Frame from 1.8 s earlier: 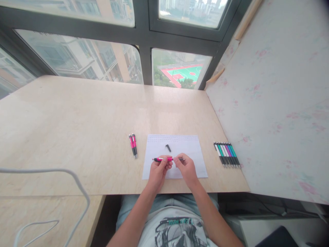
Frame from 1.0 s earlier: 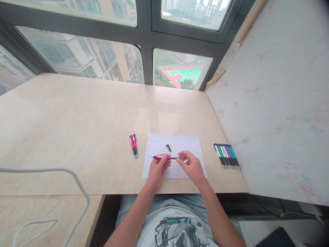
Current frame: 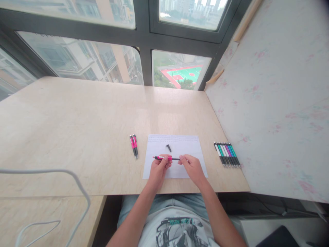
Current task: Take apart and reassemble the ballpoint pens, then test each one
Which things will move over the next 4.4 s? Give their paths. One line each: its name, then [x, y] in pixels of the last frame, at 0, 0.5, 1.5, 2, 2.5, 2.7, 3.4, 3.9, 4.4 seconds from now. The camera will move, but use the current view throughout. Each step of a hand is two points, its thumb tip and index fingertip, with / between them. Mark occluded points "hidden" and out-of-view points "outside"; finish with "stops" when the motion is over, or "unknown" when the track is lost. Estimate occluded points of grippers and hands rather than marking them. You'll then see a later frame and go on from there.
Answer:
black pen grip tube: [177, 159] [178, 158] [178, 158] [183, 158] [185, 156] [181, 158] [180, 159] [185, 156] [184, 155]
right hand: [181, 157]/[179, 164] [180, 161]/[179, 159] [180, 159]/[180, 158] [186, 159]/[185, 157] [188, 158]/[187, 156] [183, 159]/[183, 158] [183, 159]/[182, 159] [188, 156]/[188, 157] [187, 157]/[187, 156]

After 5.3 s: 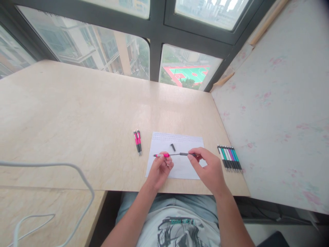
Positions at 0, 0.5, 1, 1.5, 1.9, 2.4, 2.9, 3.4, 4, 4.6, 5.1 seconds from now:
pink pen barrel: [162, 156] [161, 155] [163, 155] [165, 155] [170, 157] [167, 156] [167, 155] [170, 156] [167, 155] [171, 160] [168, 158]
black pen grip tube: [186, 154] [191, 154] [180, 146] [175, 147] stops
thin ink refill: [175, 154] [175, 155] [176, 155] [179, 156] [183, 159] [182, 157] [181, 156] [185, 161] [181, 148] stops
left hand: [164, 155]/[166, 155] [163, 155]/[165, 154] [165, 155]/[167, 154] [169, 155]/[170, 154] [174, 158]/[176, 157] [171, 156]/[173, 154] [170, 155]/[172, 154] [173, 156]/[175, 157] [171, 155]/[173, 155] [178, 160]/[177, 160] [173, 158]/[174, 157]
right hand: [191, 156]/[189, 156] [197, 156]/[196, 156] [182, 148]/[181, 149] [194, 152]/[184, 155] [188, 160]/[186, 159] [190, 158]/[187, 160] [183, 147]/[181, 147] [190, 163]/[187, 165] [185, 154]/[183, 155] [180, 159]/[177, 164] [184, 155]/[182, 155]

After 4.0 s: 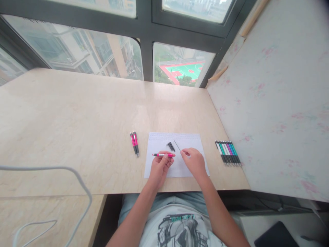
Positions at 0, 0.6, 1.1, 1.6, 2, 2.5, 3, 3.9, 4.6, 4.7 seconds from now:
pink pen barrel: [164, 155] [168, 160] [165, 157] [166, 157] [166, 157] [166, 158] [166, 157] [172, 162] [171, 157] [172, 158]
left hand: [168, 155]/[170, 154] [175, 160]/[174, 160] [170, 157]/[171, 156] [172, 158]/[173, 157] [172, 158]/[173, 157] [172, 158]/[172, 156] [172, 158]/[173, 156] [178, 164]/[177, 163] [176, 160]/[174, 159] [176, 160]/[175, 159]
right hand: [183, 153]/[181, 153] [177, 158]/[174, 163] [182, 153]/[180, 154] [184, 147]/[181, 146] [183, 154]/[181, 152] [179, 153]/[179, 151] [179, 151]/[177, 152] [178, 159]/[176, 163] [178, 163]/[179, 162] [177, 164]/[178, 162]

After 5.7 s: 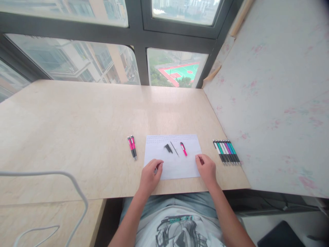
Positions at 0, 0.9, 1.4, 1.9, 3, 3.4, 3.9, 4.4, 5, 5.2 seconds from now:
pink pen barrel: [184, 149] [182, 149] [165, 158] stops
left hand: [162, 165]/[164, 165] [171, 166]/[172, 162] [166, 158]/[167, 157] stops
right hand: [198, 157]/[196, 159] [186, 154]/[186, 156] [184, 157]/[180, 154] [179, 149]/[175, 143] [178, 149]/[175, 147] [178, 148]/[175, 149] [178, 148]/[175, 150] [174, 157]/[173, 158] [180, 157]/[178, 156] [191, 156]/[188, 155]

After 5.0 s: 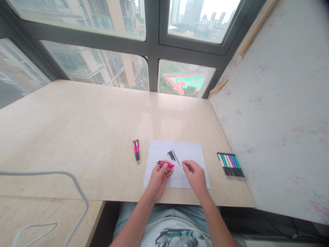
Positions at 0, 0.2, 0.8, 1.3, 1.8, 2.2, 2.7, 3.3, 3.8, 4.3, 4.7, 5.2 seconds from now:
thin ink refill: [176, 158] [176, 158] [176, 158] [176, 158] [176, 158] [176, 158] [182, 156] [185, 152] [187, 156] [188, 168] [186, 170] [180, 167]
right hand: [184, 165]/[182, 164] [194, 165]/[192, 164] [189, 169]/[185, 167] [177, 166]/[179, 167] [174, 168]/[174, 170] [182, 164]/[181, 161] [186, 160]/[186, 162] [193, 158]/[189, 156] [193, 162]/[191, 162] [198, 173]/[196, 175] [197, 175]/[196, 177] [188, 169]/[186, 171]

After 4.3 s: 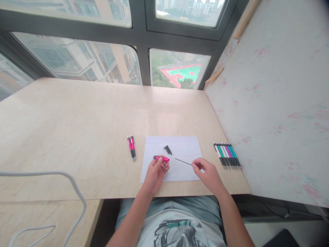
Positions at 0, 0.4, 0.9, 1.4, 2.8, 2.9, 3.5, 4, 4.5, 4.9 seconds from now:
thin ink refill: [184, 162] [183, 164] [176, 162] [173, 162] [168, 158] stops
right hand: [194, 166]/[192, 168] [193, 168]/[192, 170] [184, 163]/[182, 165] [175, 162]/[174, 162] [172, 152]/[170, 148] [172, 152]/[170, 149] [171, 152]/[172, 153] [175, 155]/[172, 153] [175, 156]/[174, 153] [176, 157]/[177, 158]

